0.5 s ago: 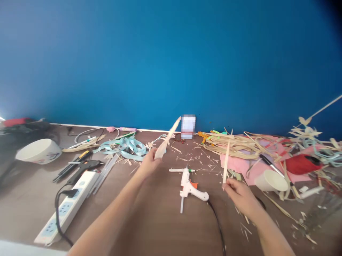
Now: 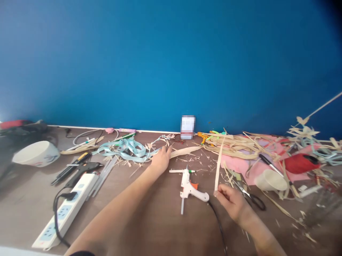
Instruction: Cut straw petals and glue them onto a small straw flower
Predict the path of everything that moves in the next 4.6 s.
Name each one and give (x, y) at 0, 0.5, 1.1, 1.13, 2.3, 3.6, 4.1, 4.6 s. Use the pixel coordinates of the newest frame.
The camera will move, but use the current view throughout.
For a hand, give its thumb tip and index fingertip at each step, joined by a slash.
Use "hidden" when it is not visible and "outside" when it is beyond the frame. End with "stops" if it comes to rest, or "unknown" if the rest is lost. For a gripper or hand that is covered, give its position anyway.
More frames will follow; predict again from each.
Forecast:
wide pale corn husk: (182, 151) (195, 148) (198, 159) stops
narrow pale straw strip: (219, 165) (230, 169) (229, 171) (230, 172) (213, 171) (215, 173) (210, 170) (203, 166)
thin wooden stick: hidden hidden hidden hidden (235, 184) (275, 209) (268, 189) (215, 144)
left hand: (165, 155)/(171, 146) (176, 150)/(186, 141) (193, 156)/(196, 144) (194, 155)/(197, 145) (216, 193)/(214, 189) (219, 195)/(214, 197) (213, 191)/(210, 193) (206, 186)/(204, 188)
right hand: (215, 191)/(222, 201) (225, 195)/(231, 205) (223, 195)/(230, 205) (223, 195)/(229, 205) (237, 198)/(238, 203) (269, 222)/(268, 215) (257, 200)/(256, 202) (220, 152)/(221, 149)

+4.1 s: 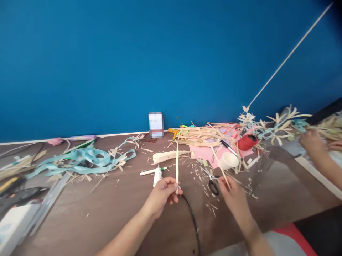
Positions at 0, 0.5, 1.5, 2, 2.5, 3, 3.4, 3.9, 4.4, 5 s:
narrow pale straw strip: (177, 164) (170, 162) (186, 169) (179, 172) (177, 187) (178, 193) (178, 189) (170, 163) (185, 171) (174, 184)
thin wooden stick: (221, 169) (183, 139) (171, 172) (168, 182) (162, 188) (174, 171) (183, 159) (192, 156) (162, 180) (164, 183)
left hand: (180, 184)/(179, 186) (173, 180)/(173, 183) (182, 181)/(180, 185) (179, 189)/(178, 195) (173, 207)/(173, 215) (162, 205)/(160, 215) (158, 206)/(156, 214) (164, 187)/(164, 189) (173, 189)/(173, 193) (173, 194)/(174, 199)
right hand: (218, 180)/(218, 181) (189, 144)/(189, 142) (180, 180)/(181, 189) (176, 186)/(184, 202) (179, 195)/(191, 218) (186, 181)/(195, 198) (194, 172)/(203, 187) (200, 163)/(194, 173) (173, 189)/(173, 201) (173, 189)/(182, 209)

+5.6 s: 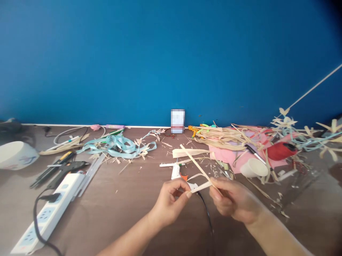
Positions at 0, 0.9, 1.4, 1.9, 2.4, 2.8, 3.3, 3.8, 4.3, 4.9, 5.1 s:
narrow pale straw strip: (203, 186) (184, 169) (191, 170) (194, 170) (193, 169) (192, 167) (190, 165) (190, 166) (191, 165) stops
thin wooden stick: (200, 169) (232, 141) (244, 181) (247, 184) stops
black-handled scissors: (234, 184) (234, 184) (234, 184) (236, 185) (235, 185) (237, 191) (206, 201) (205, 199) (206, 201) (208, 203) (210, 202)
left hand: (192, 192)/(190, 198) (173, 191)/(172, 194) (186, 187)/(184, 192) (188, 186)/(185, 189) (190, 186)/(187, 187) (194, 182)/(191, 183) (194, 178)/(191, 179) (195, 179)/(192, 179) (195, 178)/(193, 180) stops
right hand: (211, 178)/(219, 198) (240, 159)/(235, 153) (251, 192)/(248, 185) (239, 191)/(239, 185) (239, 192)/(239, 190) (235, 194)/(234, 192) (202, 211)/(203, 209) (201, 211)/(201, 211) (202, 211)/(202, 212) (203, 213)/(205, 215) (203, 212)/(206, 214)

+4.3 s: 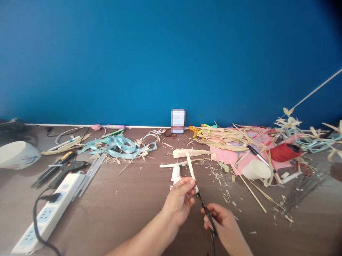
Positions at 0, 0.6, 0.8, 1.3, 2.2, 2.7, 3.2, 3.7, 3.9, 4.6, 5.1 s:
narrow pale straw strip: (190, 166) (191, 165) (192, 164) (192, 164) (196, 164) (192, 165) (191, 163) (192, 164) (192, 163) (193, 163) (194, 161)
black-handled scissors: (205, 206) (206, 207) (207, 207) (207, 205) (208, 204) (208, 209) (208, 207) (208, 205) (208, 202) (210, 201) (212, 198)
left hand: (195, 180)/(193, 181) (197, 181)/(194, 183) (198, 180)/(195, 181) (198, 181)/(195, 182) (201, 183)/(198, 185) (195, 176)/(194, 179) (194, 175)/(194, 179) (195, 175)/(195, 180) (196, 173)/(196, 178) (197, 171)/(197, 176) (200, 170)/(199, 175)
right hand: (201, 214)/(202, 215) (203, 216)/(204, 218) (203, 215)/(206, 217) (204, 215)/(205, 216) (205, 215)/(209, 219) (204, 218)/(208, 220) (205, 216)/(208, 218) (205, 215)/(208, 216) (205, 214)/(210, 216) (207, 210)/(210, 211) (207, 206)/(213, 211)

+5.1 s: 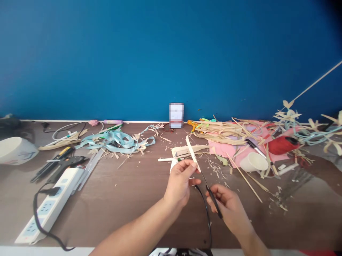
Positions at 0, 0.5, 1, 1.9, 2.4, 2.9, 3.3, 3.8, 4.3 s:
black-handled scissors: (208, 188) (208, 188) (208, 188) (215, 194) (217, 192) stops
left hand: (197, 163)/(196, 167) (198, 164)/(198, 169) (197, 166)/(196, 169) (195, 166)/(194, 169) (195, 166)/(193, 169) (195, 165)/(191, 167) (194, 165)/(191, 168) (190, 165)/(189, 167) (190, 168)/(187, 171)
right hand: (204, 196)/(210, 201) (204, 196)/(209, 200) (205, 197)/(208, 201) (212, 200)/(217, 205) (214, 198)/(222, 204) (213, 196)/(223, 201) (212, 195)/(221, 201) (211, 194)/(221, 200) (212, 197)/(221, 200)

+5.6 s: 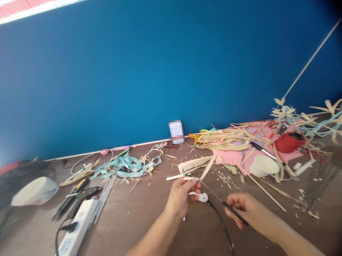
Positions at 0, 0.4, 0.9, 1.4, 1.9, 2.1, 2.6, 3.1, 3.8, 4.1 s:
narrow pale straw strip: (206, 171) (203, 176) (202, 173) (202, 169) (202, 171) (202, 173) (203, 175) (206, 178) (208, 182) (208, 183)
black-handled scissors: (224, 203) (224, 199) (226, 196) (227, 193) (230, 190) (230, 191) (230, 193) (231, 193) (232, 196) (233, 195)
left hand: (198, 179)/(197, 182) (201, 176)/(200, 179) (201, 173)/(202, 175) (200, 169)/(201, 170) (203, 171)/(204, 175) (204, 173)/(204, 176) (205, 174)/(206, 179) (208, 177)/(208, 182) (210, 181)/(210, 185) (210, 182)/(210, 186)
right hand: (222, 210)/(231, 215) (222, 204)/(231, 210) (224, 198)/(233, 205) (224, 197)/(233, 203) (228, 197)/(236, 199) (230, 200)/(236, 199) (230, 199)/(239, 200) (231, 201)/(237, 200) (232, 204)/(240, 204) (231, 203)/(240, 204)

